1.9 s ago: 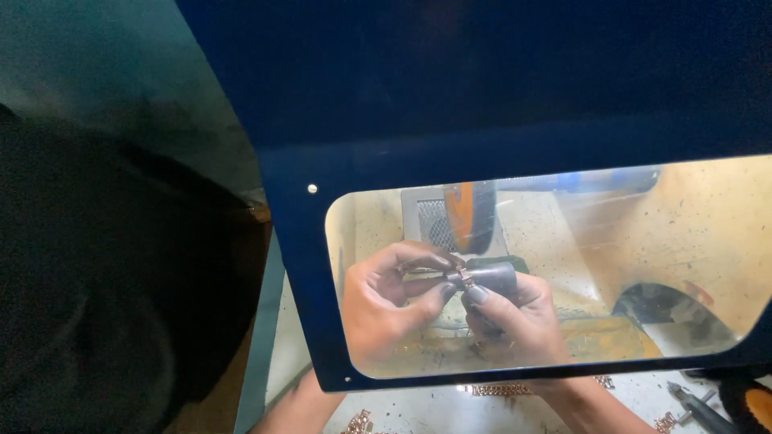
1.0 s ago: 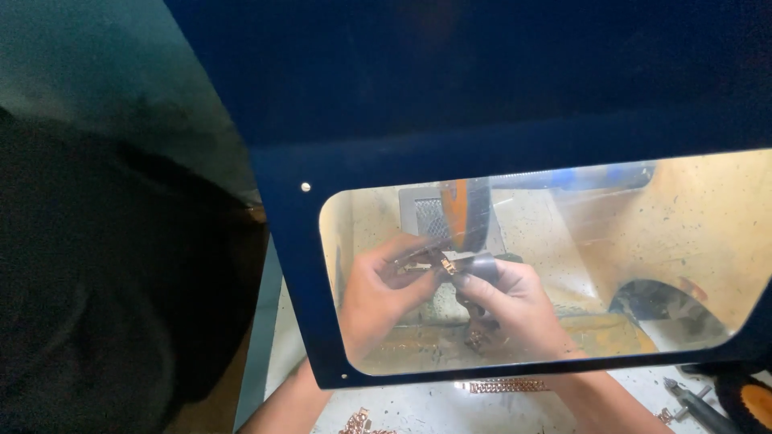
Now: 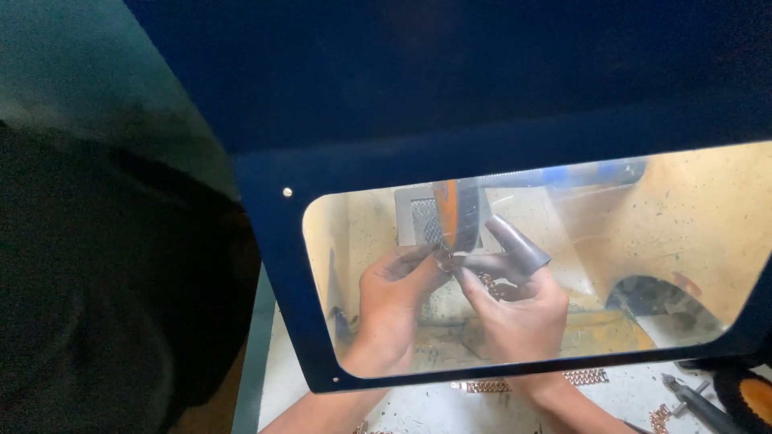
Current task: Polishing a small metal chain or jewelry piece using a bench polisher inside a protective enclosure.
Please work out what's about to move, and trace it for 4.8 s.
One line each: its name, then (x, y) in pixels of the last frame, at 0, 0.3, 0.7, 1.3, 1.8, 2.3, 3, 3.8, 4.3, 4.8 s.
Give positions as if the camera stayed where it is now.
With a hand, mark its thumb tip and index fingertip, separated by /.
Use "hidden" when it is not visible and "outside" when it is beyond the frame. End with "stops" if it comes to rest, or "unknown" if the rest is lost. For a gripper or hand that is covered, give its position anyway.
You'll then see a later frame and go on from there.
left hand: (450, 251)/(446, 243) (444, 249)/(444, 243) (443, 247)/(445, 241) (446, 274)/(438, 261) (448, 258)/(439, 259) (447, 261)/(441, 254) (455, 272)/(445, 262) (443, 253)/(424, 252) (452, 263)/(439, 253) (455, 282)/(439, 264)
right hand: (461, 267)/(494, 222) (455, 262)/(488, 220) (451, 259)/(484, 219) (441, 300)/(498, 220) (449, 282)/(494, 216) (458, 274)/(503, 211) (469, 268)/(513, 205) (458, 263)/(503, 209) (461, 274)/(508, 218) (469, 284)/(516, 219)

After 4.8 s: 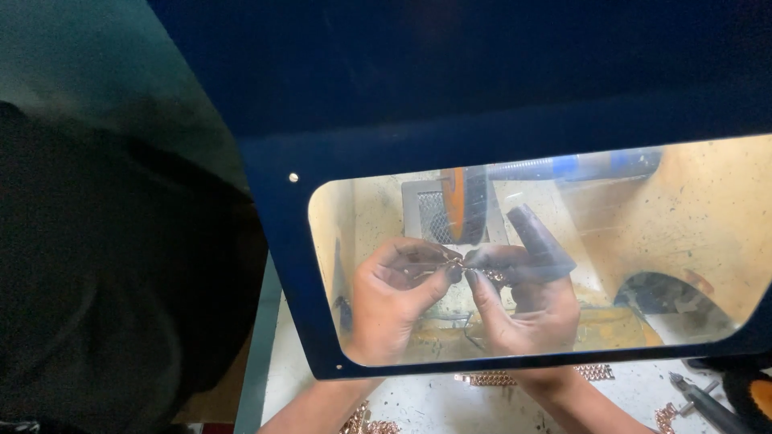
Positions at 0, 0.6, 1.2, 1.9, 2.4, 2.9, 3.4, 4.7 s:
rose-gold link chain bracelet: (466, 265) (457, 249) (453, 250) (460, 265) (466, 262) (457, 251) stops
left hand: (458, 272)/(442, 254) (456, 246)/(435, 248) (454, 246)/(432, 249) (452, 268)/(443, 245) (460, 273)/(455, 251) (456, 250)/(436, 233) (457, 248)/(438, 231) (458, 251)/(444, 239)
right hand: (471, 275)/(521, 210) (464, 260)/(498, 213) (462, 256)/(496, 210) (460, 278)/(513, 227) (472, 268)/(512, 218) (467, 260)/(507, 207) (468, 255)/(505, 205) (466, 263)/(511, 208)

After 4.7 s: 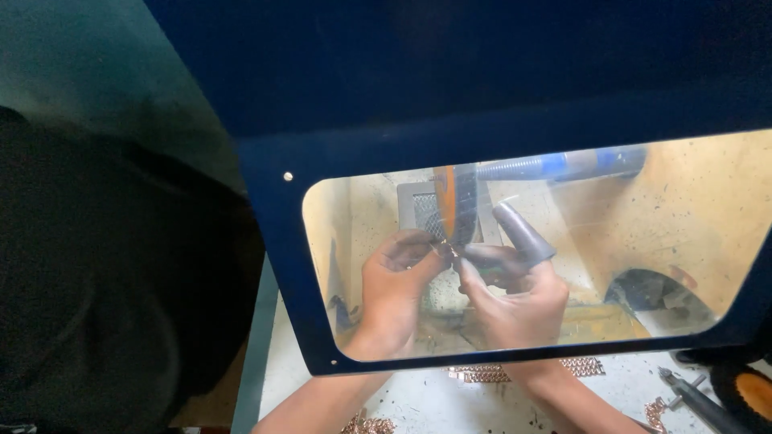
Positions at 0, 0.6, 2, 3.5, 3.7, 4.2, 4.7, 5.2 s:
rose-gold link chain bracelet: (451, 251) (454, 249) (461, 266) (459, 262) (454, 255) (449, 251) (457, 264) (453, 252)
left hand: (451, 250)/(438, 238) (449, 247)/(436, 233) (443, 268)/(446, 255) (448, 268)/(446, 256) (449, 260)/(441, 250) (449, 242)/(434, 231) (453, 270)/(446, 250) (454, 256)/(444, 256)
right hand: (459, 261)/(503, 206) (464, 257)/(500, 209) (459, 273)/(507, 222) (461, 273)/(508, 221) (466, 265)/(515, 208) (454, 259)/(493, 208) (463, 276)/(510, 209) (466, 264)/(510, 210)

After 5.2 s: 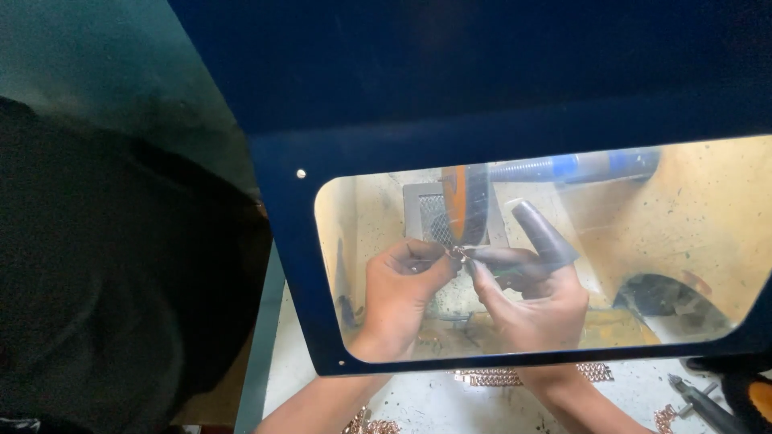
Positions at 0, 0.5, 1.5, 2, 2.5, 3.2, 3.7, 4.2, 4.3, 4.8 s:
rose-gold link chain bracelet: (461, 253) (461, 251) (458, 264) (460, 265) (460, 251) (452, 257) (454, 260) (452, 245) (451, 246) (445, 259)
left hand: (461, 256)/(451, 257) (463, 249)/(444, 235) (451, 260)/(440, 241) (458, 271)/(444, 244) (456, 243)/(433, 227) (455, 265)/(428, 236) (461, 268)/(433, 238) (452, 244)/(427, 229) (453, 244)/(426, 228) (451, 268)/(419, 230)
right hand: (474, 265)/(519, 211) (475, 258)/(514, 207) (457, 277)/(500, 216) (471, 276)/(515, 215) (464, 257)/(505, 209) (460, 281)/(489, 253) (478, 272)/(506, 234) (461, 256)/(499, 209) (460, 258)/(502, 210) (486, 272)/(512, 226)

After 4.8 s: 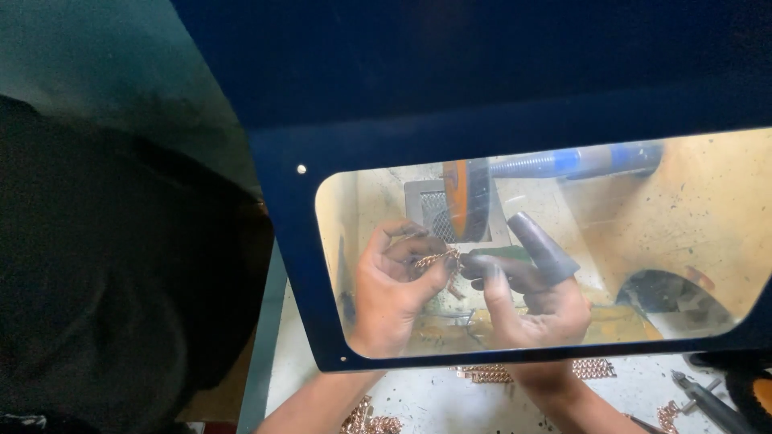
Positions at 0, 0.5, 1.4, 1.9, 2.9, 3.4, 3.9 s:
rose-gold link chain bracelet: (448, 258) (442, 260) (411, 248) (412, 252) (440, 264) (458, 264) (450, 245)
green polishing compound bar: (498, 254) (486, 260) (469, 253) (488, 253) hidden hidden (505, 280)
left hand: (453, 266)/(421, 228) (455, 263)/(423, 234) (424, 253)/(405, 231) (426, 256)/(407, 231) (445, 272)/(428, 246) (453, 270)/(433, 242) (457, 244)/(430, 223)
right hand: (489, 271)/(515, 224) (499, 298)/(495, 261) (458, 258)/(496, 205) (474, 257)/(520, 205) (441, 292)/(485, 211) (467, 274)/(524, 200) (470, 260)/(515, 203)

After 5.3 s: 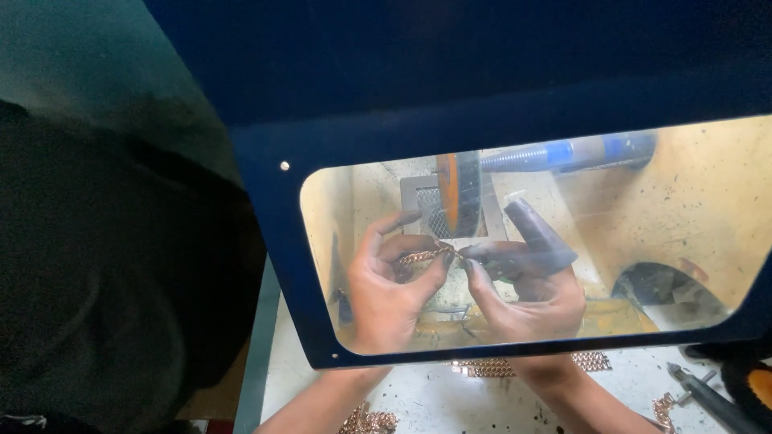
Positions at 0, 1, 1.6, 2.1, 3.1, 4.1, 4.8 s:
left hand: (455, 256)/(418, 211) (450, 246)/(416, 207) (462, 263)/(421, 203) (453, 239)/(420, 205) (460, 259)/(415, 195) (453, 239)/(422, 203) (460, 259)/(417, 199)
right hand: (466, 268)/(518, 202) (462, 260)/(499, 205) (470, 269)/(513, 207) (460, 250)/(497, 199) (469, 271)/(519, 206) (464, 251)/(506, 200) (468, 274)/(510, 213)

